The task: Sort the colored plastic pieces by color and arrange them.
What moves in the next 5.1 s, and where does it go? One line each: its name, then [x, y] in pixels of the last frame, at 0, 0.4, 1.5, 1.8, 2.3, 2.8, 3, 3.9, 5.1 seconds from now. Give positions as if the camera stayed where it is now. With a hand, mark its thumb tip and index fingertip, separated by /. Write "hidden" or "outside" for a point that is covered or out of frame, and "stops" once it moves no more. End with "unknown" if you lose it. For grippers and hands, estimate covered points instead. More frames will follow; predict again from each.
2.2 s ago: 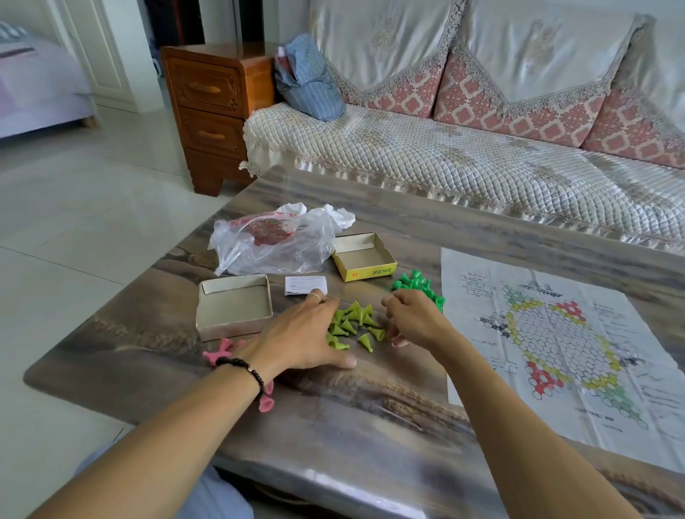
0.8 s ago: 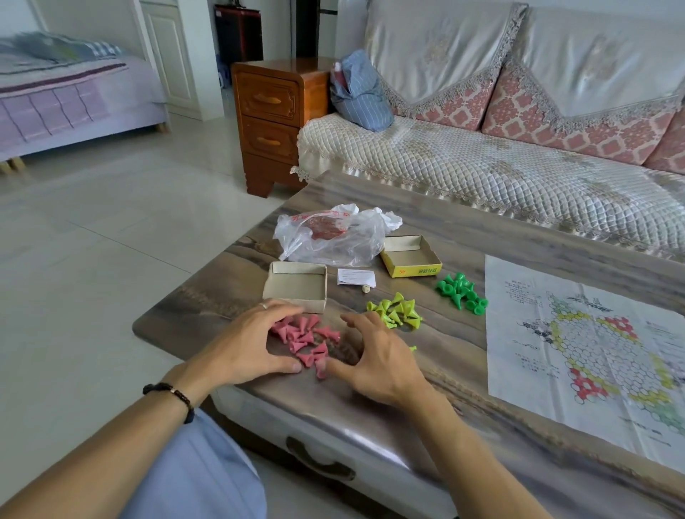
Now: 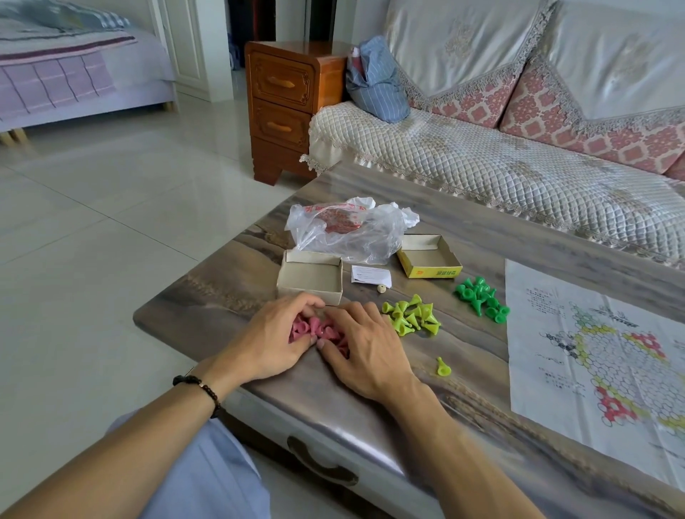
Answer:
bunch of pink plastic cones: [319, 333] [319, 336] [328, 320] [331, 311] [338, 308] [363, 299] [397, 290] [617, 357] [623, 408]
left hand: [314, 335]/[324, 305] [317, 345]/[323, 311] [330, 311]/[322, 316] [329, 307]/[327, 308] [337, 304]/[334, 307] [362, 295]/[361, 298] [398, 287]/[395, 289] [611, 348]/[604, 368] [605, 437]/[589, 382]
right hand: [319, 339]/[325, 311] [329, 334]/[335, 321] [343, 327]/[357, 337] [347, 325]/[363, 346] [363, 328]/[380, 352] [390, 316]/[402, 346] [437, 307]/[452, 342] [645, 376]/[655, 413] [667, 388]/[678, 434]

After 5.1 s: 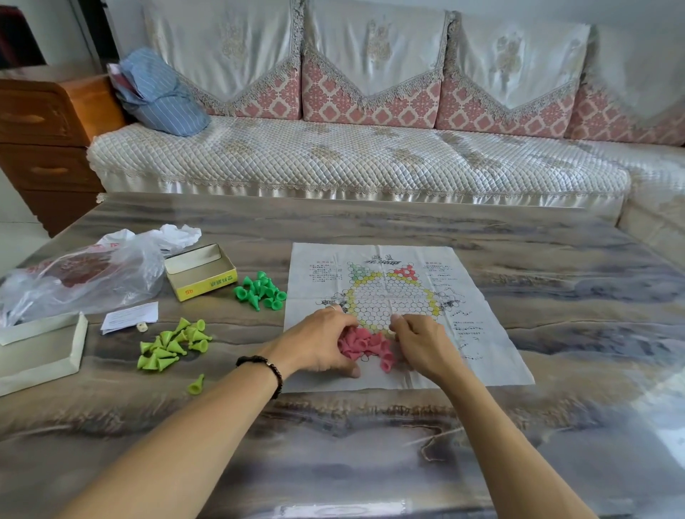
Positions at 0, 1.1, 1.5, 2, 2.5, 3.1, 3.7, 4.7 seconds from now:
bunch of pink plastic cones: [366, 345] [361, 343] [356, 333] stops
bunch of dark green plastic cones: [260, 292] [260, 292] [260, 292] [259, 290] [254, 287] [255, 278] [243, 267] [330, 240]
left hand: [364, 374]/[355, 330] [349, 358]/[360, 320] [293, 317]/[293, 282] [257, 311]/[257, 258] [255, 303]/[260, 257] [265, 281]/[258, 276] [246, 275]/[244, 271] [342, 249]/[331, 254]
right hand: [393, 312]/[406, 346] [378, 354]/[380, 333] [339, 311]/[345, 290] [265, 306]/[272, 262] [260, 292]/[264, 278] [281, 297]/[284, 290] [271, 261]/[276, 265] [359, 242]/[361, 252]

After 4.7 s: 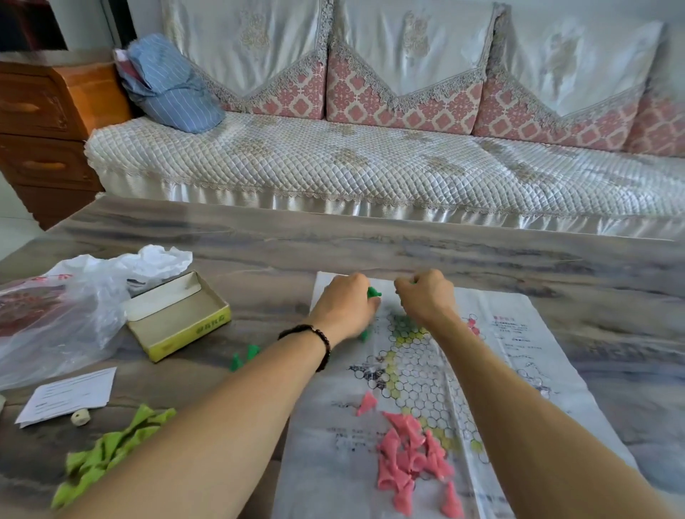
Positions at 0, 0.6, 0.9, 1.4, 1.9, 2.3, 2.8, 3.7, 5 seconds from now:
bunch of dark green plastic cones: [375, 302] [398, 323] [377, 347] [377, 347] [389, 321] [395, 315] [391, 315] [387, 308] [387, 308]
bunch of lime green plastic cones: [110, 449] [110, 449] [110, 449] [110, 449] [110, 449] [110, 449] [110, 449] [61, 506] [113, 484]
left hand: [379, 294]/[364, 300] [361, 299]/[366, 285] [254, 322]/[270, 304] [261, 354]/[260, 349] [373, 332]/[378, 318] [389, 329]/[386, 300] [378, 335]/[372, 302] outside/[82, 428] [126, 445]/[78, 486]
right hand: [402, 284]/[405, 299] [397, 267]/[405, 299] [333, 314]/[335, 312] [291, 354]/[280, 358] [428, 322]/[420, 311] [408, 326]/[408, 292] [396, 328]/[410, 294] outside/[147, 415] [173, 434]/[194, 463]

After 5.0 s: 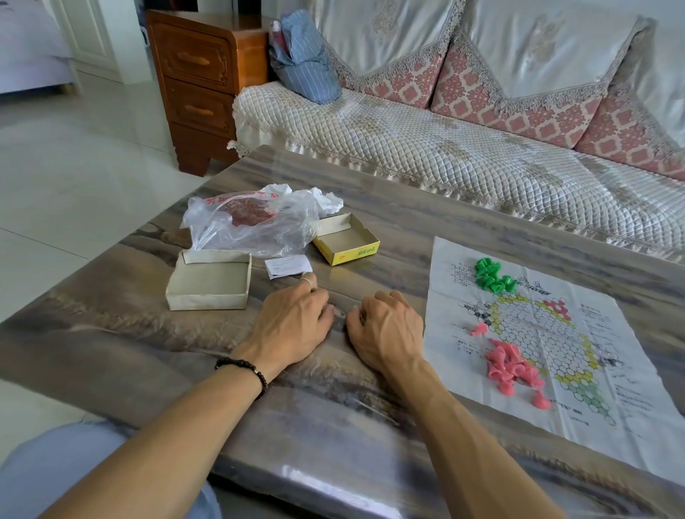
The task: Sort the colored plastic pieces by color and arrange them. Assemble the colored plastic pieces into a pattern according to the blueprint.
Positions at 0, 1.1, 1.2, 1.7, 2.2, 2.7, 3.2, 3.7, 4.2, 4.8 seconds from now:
bunch of lime green plastic cones: [338, 317] hidden hidden hidden [646, 369] [647, 370] [636, 361] stops
left hand: [329, 304]/[313, 315] [396, 281]/[379, 298] [440, 282]/[422, 297] [611, 337]/[598, 346] [628, 326]/[622, 342] [611, 357]/[587, 321] [612, 376]/[610, 352] [579, 336]/[567, 307] [466, 332]/[442, 305] [457, 333]/[439, 307]
right hand: [355, 307]/[372, 325] [456, 276]/[466, 299] [507, 280]/[521, 306] [660, 334]/[674, 359] [658, 326]/[634, 341] [666, 375]/[668, 354] [633, 381]/[637, 352] [637, 345]/[637, 328] [534, 338]/[521, 335] [503, 358]/[503, 350]

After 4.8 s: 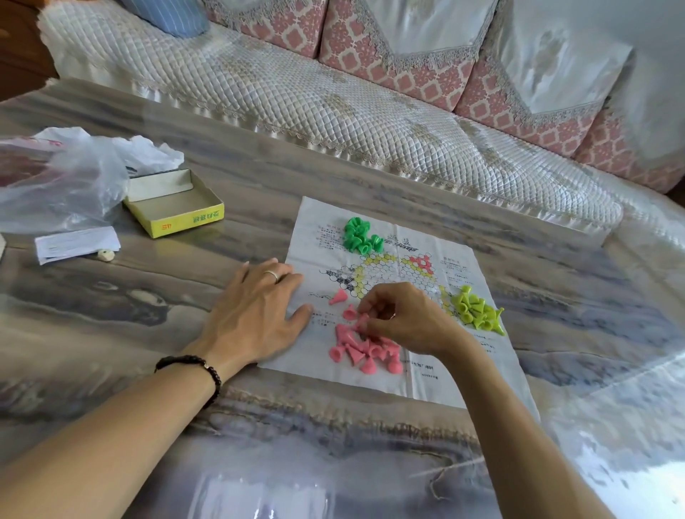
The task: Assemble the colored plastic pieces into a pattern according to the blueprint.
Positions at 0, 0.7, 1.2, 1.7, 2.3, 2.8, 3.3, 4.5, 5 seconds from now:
pink plastic cone: [364, 322] [384, 289] [364, 299] stops
pink plastic cone: hidden [367, 331] [367, 331] [369, 332] [394, 292] [375, 308] stops
pink plastic cone: hidden hidden hidden hidden hidden [393, 352] [393, 352] [391, 314] [387, 316]
right hand: [361, 325]/[361, 317] [382, 287]/[383, 288] [365, 297]/[366, 297] [381, 330]/[373, 320] [392, 294]/[391, 295] [375, 307]/[375, 305] [392, 315]/[390, 320] [388, 313]/[392, 302] [396, 319]/[399, 298]

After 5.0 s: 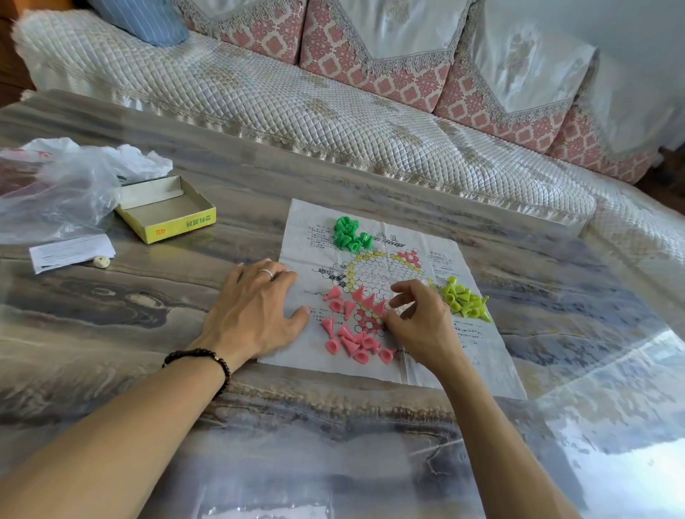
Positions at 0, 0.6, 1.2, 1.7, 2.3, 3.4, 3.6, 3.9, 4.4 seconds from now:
pink plastic cone: [385, 355] [388, 350] [391, 315] [390, 315] hidden [391, 314] stops
pink plastic cone: [349, 309] [349, 309] [349, 309] [349, 309] [349, 309] [408, 321] [400, 321] stops
right hand: [388, 311]/[391, 290] [388, 352]/[385, 348] [394, 318]/[393, 321] [387, 316]/[392, 319] [378, 291]/[374, 288] [410, 319]/[408, 322] [401, 318]/[402, 321] [400, 321]/[403, 327] [401, 298]/[396, 295]

